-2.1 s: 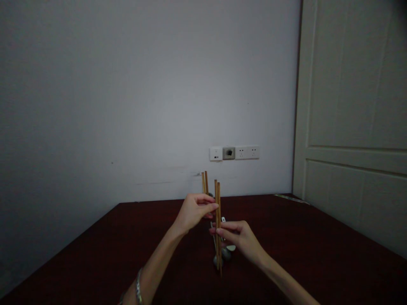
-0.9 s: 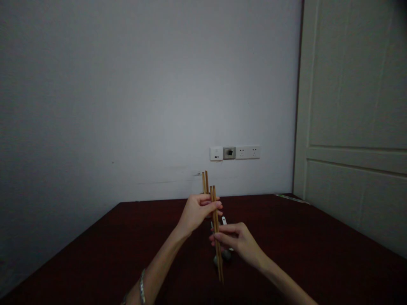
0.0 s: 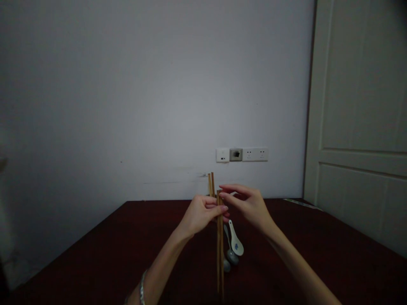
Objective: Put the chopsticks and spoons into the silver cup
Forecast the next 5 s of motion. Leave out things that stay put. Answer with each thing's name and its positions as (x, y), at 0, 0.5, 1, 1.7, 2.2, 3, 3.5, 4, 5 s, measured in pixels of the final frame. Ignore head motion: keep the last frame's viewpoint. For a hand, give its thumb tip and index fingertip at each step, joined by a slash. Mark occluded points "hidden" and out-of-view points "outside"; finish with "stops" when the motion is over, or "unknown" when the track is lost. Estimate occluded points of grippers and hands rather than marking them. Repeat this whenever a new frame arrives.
pair of wooden chopsticks: (220, 243) (220, 243) (213, 240) (214, 236) (208, 231) (214, 179) (216, 179) (217, 189) (215, 192)
left hand: (230, 207)/(229, 213) (229, 209)/(229, 216) (224, 207)/(225, 210) (220, 200)/(218, 206) (216, 199)/(215, 205) (188, 191)/(191, 195) (184, 204)/(189, 210) (185, 206)/(190, 213) (187, 209)/(191, 217)
right hand: (223, 195)/(220, 188) (222, 197)/(219, 195) (229, 197)/(224, 194) (213, 222)/(210, 222) (208, 219)/(207, 222) (214, 172)/(214, 174) (215, 170)/(215, 173) (217, 182)/(217, 184) (215, 187)/(215, 189)

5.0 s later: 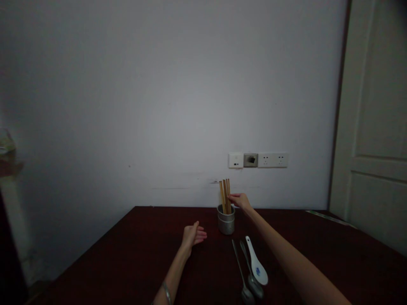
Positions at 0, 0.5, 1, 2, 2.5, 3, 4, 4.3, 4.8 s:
long thin metal spoon: (240, 271) (240, 271) (240, 271) (240, 271) (240, 271) (240, 264) (239, 250) (232, 223) (236, 236)
left hand: (198, 221)/(203, 229) (198, 222)/(203, 231) (199, 222)/(203, 231) (204, 228)/(205, 232) (213, 236)/(214, 232) unknown
right hand: (228, 196)/(228, 197) (228, 196)/(226, 198) (227, 198)/(226, 199) (271, 249)/(265, 241) (273, 251)/(265, 243) (273, 251)/(265, 243) (272, 251)/(265, 243) (273, 252)/(266, 244) (274, 247)/(266, 240)

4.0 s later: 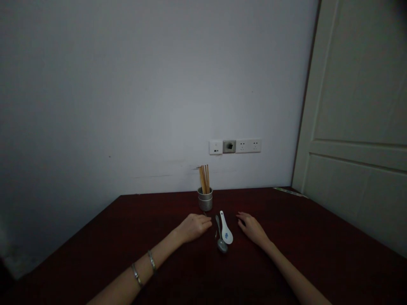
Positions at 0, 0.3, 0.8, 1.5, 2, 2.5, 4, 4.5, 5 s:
long thin metal spoon: (211, 222) (204, 201) (205, 210) (206, 210) (207, 204) (199, 173) (202, 188) stops
left hand: (208, 223)/(211, 223) (205, 202)/(207, 203) (208, 202)/(208, 207) (207, 200)/(208, 201) (204, 190)/(205, 193) (197, 165)/(197, 166) (200, 184)/(200, 187) stops
right hand: (240, 221)/(236, 216) (240, 221)/(236, 216) (241, 218)/(236, 213) (209, 222)/(207, 219) (213, 216)/(211, 214) (248, 204)/(247, 205) (248, 207)/(245, 207) stops

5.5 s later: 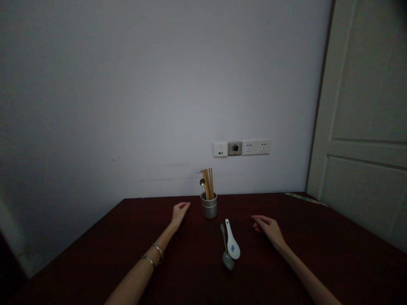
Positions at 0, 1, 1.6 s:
left hand: (190, 203)/(190, 204) (186, 212)/(187, 216) (186, 213)/(188, 215)
right hand: (255, 219)/(252, 218) (228, 229)/(231, 234) (223, 242)/(225, 239)

